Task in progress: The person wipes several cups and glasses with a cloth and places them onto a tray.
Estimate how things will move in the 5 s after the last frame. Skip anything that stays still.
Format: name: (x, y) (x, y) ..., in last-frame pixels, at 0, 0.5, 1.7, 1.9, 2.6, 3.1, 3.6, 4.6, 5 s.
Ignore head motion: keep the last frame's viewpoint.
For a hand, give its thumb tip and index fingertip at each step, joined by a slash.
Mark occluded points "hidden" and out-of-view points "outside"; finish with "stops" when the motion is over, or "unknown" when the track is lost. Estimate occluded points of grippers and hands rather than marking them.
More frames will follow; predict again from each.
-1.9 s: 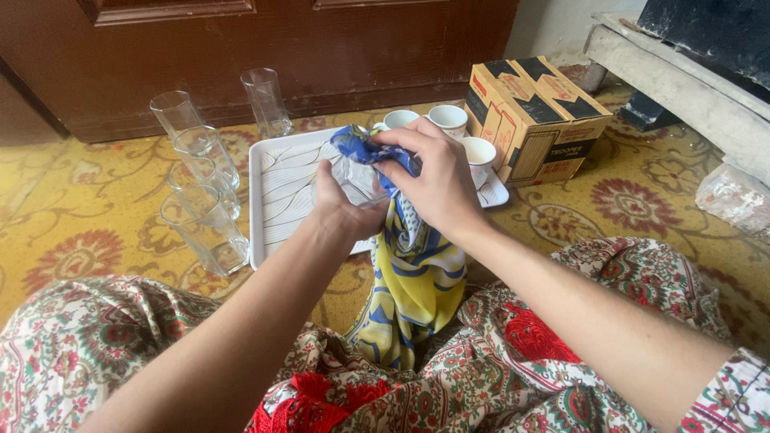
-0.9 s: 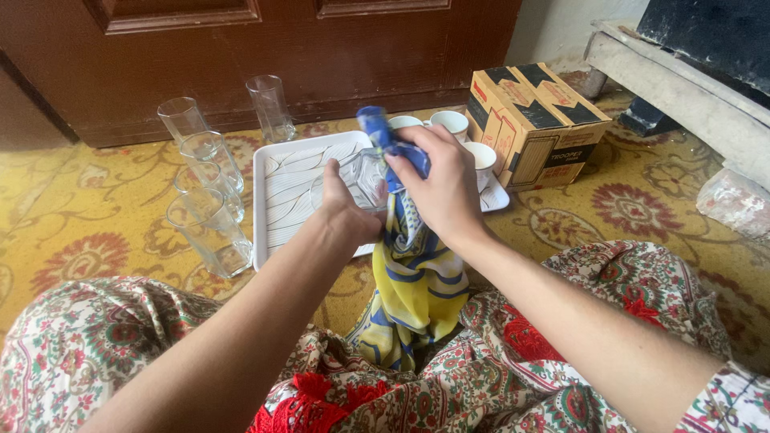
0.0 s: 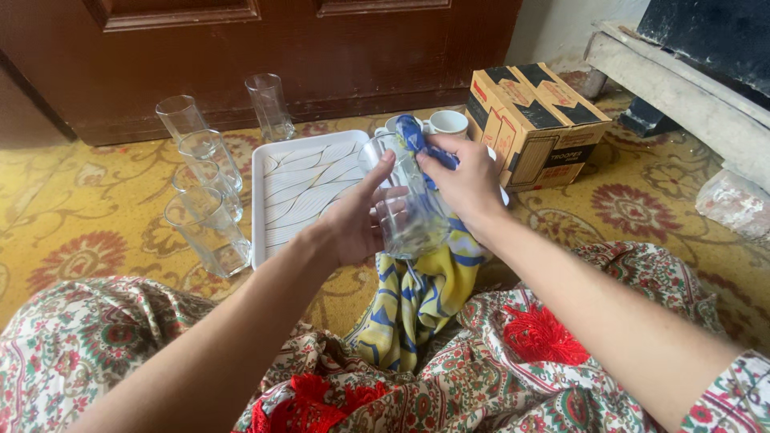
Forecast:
clear drinking glass: (401, 198) (390, 207) (350, 183) (361, 197) (380, 211) (374, 210) (375, 214) (383, 217) (375, 211)
yellow and blue patterned cloth: (421, 277) (417, 277) (404, 270) (408, 273) (409, 277) (408, 279) (409, 281) (408, 297) (405, 288)
left hand: (386, 156)/(408, 196) (361, 163)/(399, 195) (325, 140)/(367, 174) (337, 149)/(380, 189) (364, 155)/(397, 205) (360, 148)/(397, 199) (354, 162)/(391, 215) (383, 241)/(400, 185) (372, 240)/(383, 188)
right hand: (419, 157)/(420, 142) (403, 162)/(401, 150) (393, 175)/(365, 160) (397, 173)/(371, 159) (413, 176)/(400, 156) (408, 176)/(392, 149) (400, 193)/(381, 170) (405, 227)/(387, 222) (397, 244)/(377, 217)

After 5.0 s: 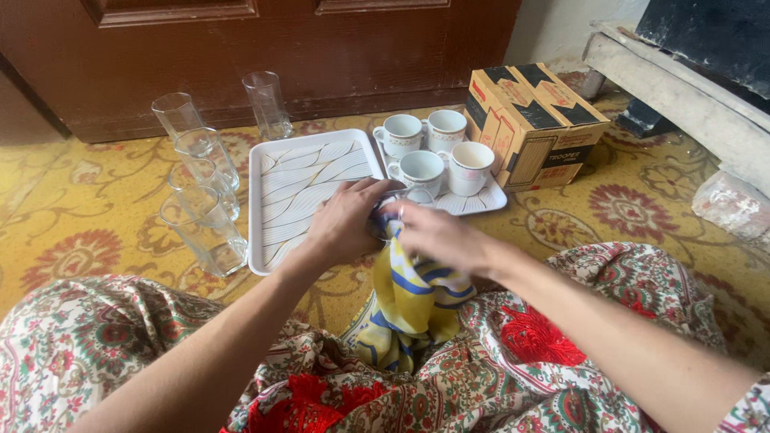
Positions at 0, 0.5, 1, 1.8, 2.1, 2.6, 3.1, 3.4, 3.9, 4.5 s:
clear drinking glass: (385, 210) (401, 193) (394, 186) (405, 171) (411, 166) (407, 178) (396, 172) (382, 169) (360, 202) (378, 217)
yellow and blue patterned cloth: (415, 289) (419, 268) (419, 267) (419, 273) (421, 272) (423, 275) (421, 271) (412, 272) (433, 260) (415, 277)
left hand: (381, 239)/(394, 188) (405, 224)/(359, 147) (336, 149)/(380, 183) (369, 130)/(385, 168) (375, 123)/(392, 161) (370, 140)/(391, 177) (349, 148)/(386, 166) (341, 135)/(390, 147) (341, 143)/(364, 183) (336, 147)/(395, 180)
right hand: (407, 244)/(387, 217) (428, 194)/(416, 190) (429, 191)/(415, 180) (411, 169)/(397, 166) (404, 181)/(395, 164) (402, 190)/(398, 177) (403, 175)/(399, 174) (407, 166)/(396, 179) (448, 170)/(447, 151) (376, 166)/(366, 136)

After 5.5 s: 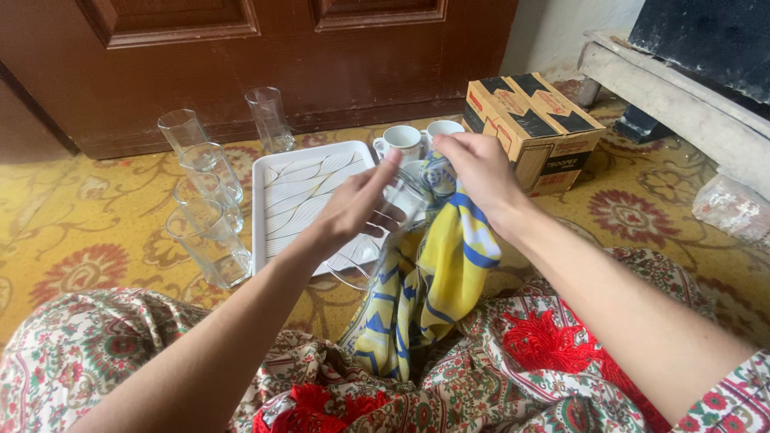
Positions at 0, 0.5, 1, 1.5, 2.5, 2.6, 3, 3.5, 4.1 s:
clear drinking glass: (383, 224) (382, 217) (376, 217) (378, 215) (380, 207) (378, 208) (365, 212) (376, 215) (385, 226)
yellow and blue patterned cloth: (433, 267) (417, 262) (419, 267) (418, 266) (421, 261) (420, 260) (418, 263) (420, 266) (431, 267)
left hand: (385, 151)/(392, 185) (373, 143)/(401, 192) (352, 132)/(397, 182) (357, 136)/(389, 195) (361, 144)/(389, 186) (358, 141)/(388, 184) (358, 128)/(387, 184) (376, 139)/(391, 188) (373, 142)/(412, 191)
right hand: (437, 141)/(427, 156) (429, 160)/(411, 149) (421, 162)/(409, 158) (418, 155)/(416, 150) (423, 157)/(427, 130) (421, 161)/(409, 139) (408, 155)/(397, 136) (407, 159)/(400, 129) (405, 154)/(394, 144)

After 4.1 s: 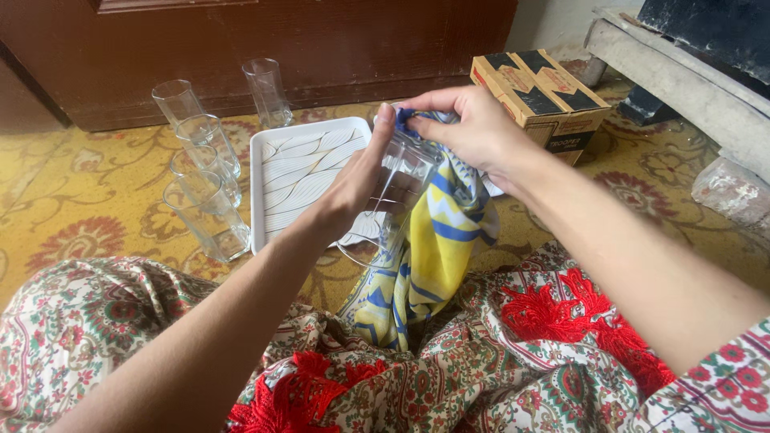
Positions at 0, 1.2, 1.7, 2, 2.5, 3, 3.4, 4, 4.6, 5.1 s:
clear drinking glass: (387, 198) (349, 185) (360, 199) (370, 202) (363, 195) (370, 195) (345, 174) (372, 149) (373, 151) (368, 134)
yellow and blue patterned cloth: (433, 241) (399, 256) (409, 257) (420, 253) (417, 270) (416, 264) (420, 245) (410, 269) (409, 266) (411, 259)
left hand: (377, 110)/(416, 164) (317, 128)/(366, 170) (338, 144)/(377, 185) (354, 145)/(392, 188) (343, 140)/(376, 183) (332, 152)/(378, 177) (309, 128)/(346, 167) (342, 109)/(394, 135) (340, 108)/(386, 132) (350, 99)/(366, 124)
right hand: (410, 125)/(398, 114) (387, 180)/(353, 152) (392, 173)/(364, 155) (405, 162)/(376, 145) (395, 194)/(361, 185) (414, 189)/(379, 176) (436, 157)/(442, 137) (402, 184)/(388, 171) (400, 172)/(385, 157) (395, 175)/(382, 158)

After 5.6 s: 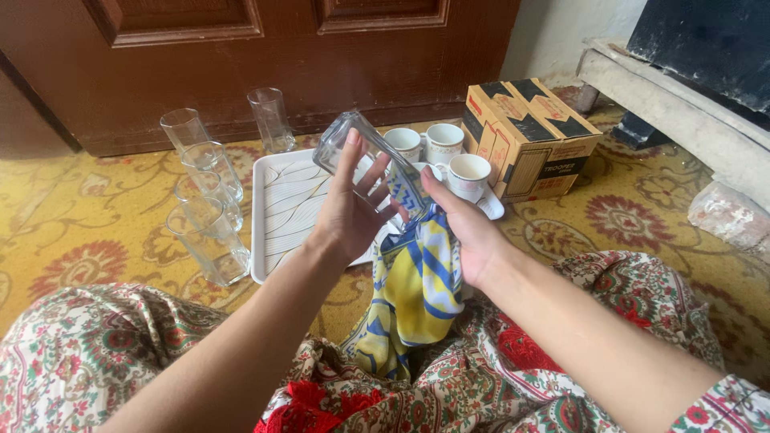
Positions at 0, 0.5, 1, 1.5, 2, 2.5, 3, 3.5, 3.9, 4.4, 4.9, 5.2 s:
clear drinking glass: (371, 162) (373, 170) (368, 162) (376, 173) (368, 167) (369, 195) (382, 194) (378, 199) (375, 193) (374, 203) (368, 200) (393, 222)
yellow and blue patterned cloth: (415, 277) (413, 279) (407, 278) (408, 290) (413, 273) (425, 269) (416, 284) (419, 280) (419, 294) (418, 295) (409, 286) (423, 280)
left hand: (354, 139)/(370, 142) (346, 146)/(360, 161) (322, 139)/(386, 149) (323, 141)/(383, 154) (341, 146)/(367, 153) (335, 148)/(375, 174) (336, 151)/(392, 172) (354, 143)/(377, 188) (334, 147)/(384, 162) (337, 161)/(371, 168) (337, 144)/(377, 171) (364, 151)/(397, 181)
right hand: (424, 169)/(406, 183) (418, 186)/(404, 195) (392, 177)/(378, 168) (386, 193)/(373, 186) (423, 163)/(394, 177) (420, 167)/(421, 150) (410, 176)/(390, 153) (416, 182)/(402, 160) (409, 198)/(388, 184) (409, 215)/(381, 204) (408, 198)/(385, 185) (425, 170)/(402, 159)

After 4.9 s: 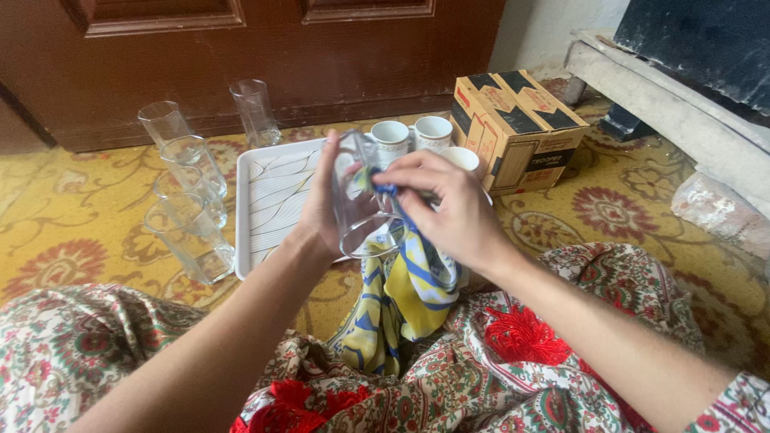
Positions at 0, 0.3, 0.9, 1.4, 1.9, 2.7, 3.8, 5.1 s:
clear drinking glass: (362, 196) (388, 218) (386, 215) (354, 210) (368, 201) (365, 198) (350, 204) (384, 215)
yellow and blue patterned cloth: (403, 283) (417, 276) (421, 275) (422, 280) (405, 306) (408, 308) (401, 296) (436, 269)
left hand: (330, 139)/(371, 167) (357, 146)/(391, 177) (368, 151)/(394, 180) (312, 174)/(364, 200) (334, 170)/(378, 208) (335, 163)/(363, 203) (317, 167)/(355, 210) (361, 171)/(411, 234)
right hand: (402, 193)/(379, 181) (419, 165)/(395, 154) (415, 173)/(396, 153) (414, 203)/(397, 184) (384, 229)/(361, 223) (402, 244)/(363, 227) (377, 230)/(348, 225) (433, 181)/(419, 171)

